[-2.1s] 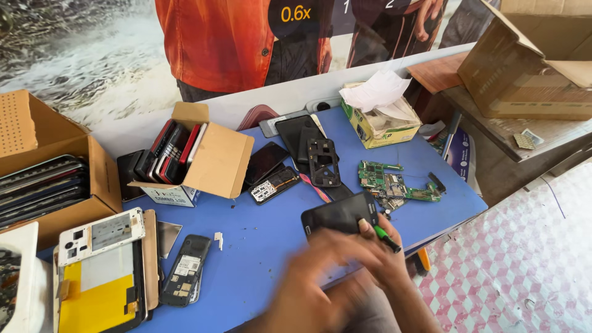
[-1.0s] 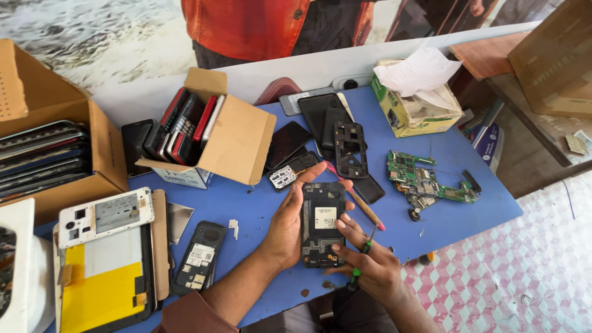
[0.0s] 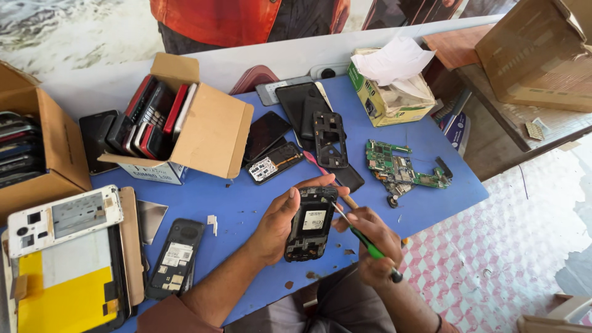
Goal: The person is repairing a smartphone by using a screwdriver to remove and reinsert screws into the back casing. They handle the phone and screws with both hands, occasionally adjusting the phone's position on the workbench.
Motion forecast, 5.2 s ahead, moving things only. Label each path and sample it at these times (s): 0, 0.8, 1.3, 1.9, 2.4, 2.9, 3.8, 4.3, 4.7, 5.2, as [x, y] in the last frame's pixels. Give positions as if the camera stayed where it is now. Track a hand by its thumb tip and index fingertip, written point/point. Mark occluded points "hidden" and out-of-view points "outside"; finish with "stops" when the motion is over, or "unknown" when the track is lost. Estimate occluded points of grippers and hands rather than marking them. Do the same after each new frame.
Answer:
black smartphone with open back: [311, 224] [314, 228] [309, 227] [309, 235] [314, 226] [309, 221] [300, 223] [299, 223] [300, 224] [295, 240]
green and black screwdriver: [367, 242] [357, 229] [361, 212] [353, 215] [359, 209] [360, 201] [357, 220] [356, 219] [354, 220] [357, 225]
left hand: [292, 188]/[332, 177] [304, 187]/[335, 183] [293, 188]/[309, 196] [303, 197]/[310, 205] [321, 217]/[325, 194] [315, 207]/[319, 179] [311, 208]/[313, 176] [310, 207]/[314, 176] [310, 210]/[315, 179] [310, 223]/[319, 199]
right hand: [385, 261]/[354, 215] [340, 215]/[342, 204] [335, 212]/[341, 193] [330, 221]/[329, 206] [336, 211]/[338, 206] [374, 206]/[349, 181] [334, 210]/[337, 201] [333, 206]/[333, 200] [332, 208]/[333, 201] [336, 215]/[332, 209]

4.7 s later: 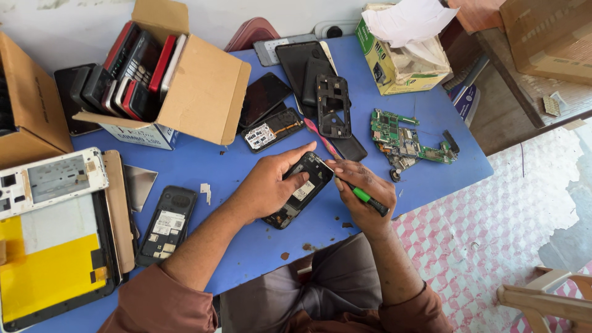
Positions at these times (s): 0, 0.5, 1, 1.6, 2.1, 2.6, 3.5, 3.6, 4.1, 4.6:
black smartphone with open back: [298, 191] [292, 207] [290, 223] [291, 229] [292, 230] [292, 231] [292, 229] [292, 229] [301, 230] [305, 238]
green and black screwdriver: [358, 191] [360, 197] [359, 229] [358, 229] [359, 226] [352, 242] [359, 222] [359, 222] [367, 223] [361, 213]
left hand: [309, 177]/[317, 143] [308, 190]/[319, 165] [313, 208]/[321, 197] [313, 213]/[316, 200] [315, 216]/[319, 203] [315, 213]/[320, 202] [314, 212]/[319, 201] [313, 214]/[319, 201] [321, 222]/[326, 196] [321, 226]/[319, 208]
right hand: [334, 176]/[336, 170] [339, 185]/[335, 179] [340, 219]/[335, 205] [340, 219]/[333, 205] [337, 218]/[332, 206] [331, 219]/[331, 209] [340, 215]/[337, 205] [340, 215]/[340, 205] [344, 219]/[349, 211] [340, 213]/[345, 204]

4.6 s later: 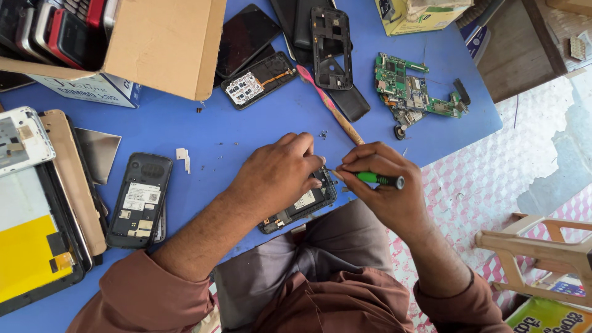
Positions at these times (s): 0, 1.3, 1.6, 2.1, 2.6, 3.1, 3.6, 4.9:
green and black screwdriver: [364, 177] [359, 182] [352, 211] [349, 215] [357, 202] [369, 172] [361, 158] [362, 172]
left hand: [316, 188]/[314, 168] [310, 199]/[317, 165] [311, 200]/[315, 164] [312, 199]/[316, 164] [314, 197]/[313, 160] [314, 197]/[315, 156] [314, 197]/[291, 157] [310, 213]/[281, 165]
right hand: [340, 176]/[346, 166] [336, 180]/[333, 166] [336, 195]/[329, 178] [335, 191]/[329, 180] [335, 182]/[333, 171] [340, 170]/[348, 142] [351, 160]/[360, 146] [354, 175]/[376, 157]

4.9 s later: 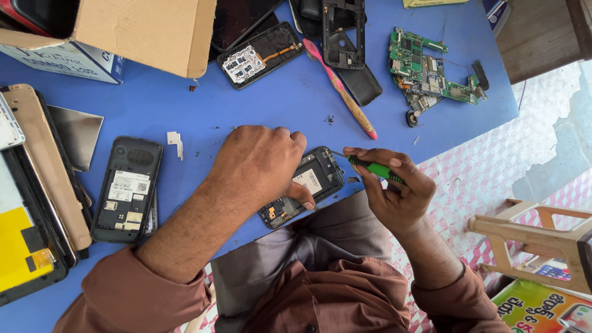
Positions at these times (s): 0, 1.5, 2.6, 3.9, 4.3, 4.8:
green and black screwdriver: [372, 167] [370, 171] [352, 148] [382, 155] [406, 193] [332, 199]
left hand: [312, 207]/[282, 154] [314, 199]/[289, 159] [312, 201]/[289, 161] [316, 168]/[288, 147] [308, 114]/[276, 125] [294, 94]/[268, 101]
right hand: [362, 168]/[391, 153] [357, 170]/[388, 163] [357, 159]/[363, 149] [394, 163]/[377, 156] [445, 211]/[415, 195] [290, 236]/[295, 211]

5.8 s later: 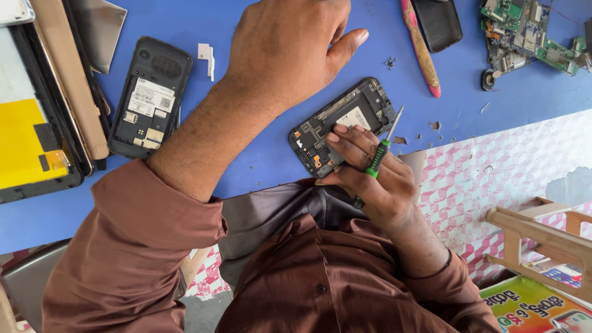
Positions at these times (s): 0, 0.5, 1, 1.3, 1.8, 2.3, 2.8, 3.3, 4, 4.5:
black smartphone with open back: [342, 127] [343, 128] [352, 133] [349, 149] [349, 149] [328, 127] [326, 119] [306, 85] [300, 90] [296, 122]
green and black screwdriver: [379, 156] [391, 146] [399, 154] [413, 185] [442, 205] [376, 132] [400, 122] [366, 100] [328, 75] [328, 112]
left hand: [365, 39]/[329, 35] [363, 42]/[329, 33] [366, 35]/[337, 16] [395, 60]/[364, 61] [289, 208]/[277, 201] [292, 179]/[262, 157] [294, 162]/[261, 126] [286, 144]/[244, 113] [279, 138]/[242, 117] [287, 146]/[234, 109]
right hand: [320, 179]/[345, 171] [334, 164]/[350, 160] [343, 169]/[357, 168] [360, 201]/[372, 192] [390, 209]/[402, 204] [321, 175]/[334, 139] [346, 144]/[356, 128] [335, 123]/[326, 109] [303, 130]/[294, 88] [305, 156]/[300, 130]

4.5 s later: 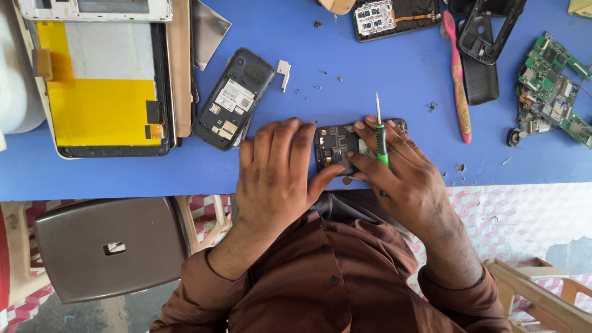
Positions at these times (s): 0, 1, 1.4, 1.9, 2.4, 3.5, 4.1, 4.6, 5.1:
black smartphone with open back: [361, 147] [366, 145] [378, 152] [379, 156] [377, 153] [364, 155] [368, 154] [369, 149] [398, 167]
green and black screwdriver: [381, 143] [387, 140] [583, 121] [584, 118] [585, 114] [414, 141] [417, 125] [409, 133] [454, 133]
black plastic phone back frame: [490, 27] [490, 27] [490, 27] [482, 41] [464, 95] [363, 153] [364, 153] [363, 149] [391, 163]
left hand: [343, 164]/[307, 125] [341, 169]/[312, 126] [345, 186]/[329, 130] [334, 188]/[331, 127] [335, 186]/[324, 118] [342, 192]/[333, 132] [341, 186]/[335, 139] [339, 171]/[333, 143] [369, 177]/[365, 152]
right hand: [352, 176]/[354, 153] [358, 172]/[363, 154] [498, 125]/[521, 117] [477, 48]/[518, 41] [513, 120]/[515, 129] [379, 189]/[380, 157] [381, 185]/[385, 141] [376, 185]/[384, 149] [413, 168]/[415, 152]

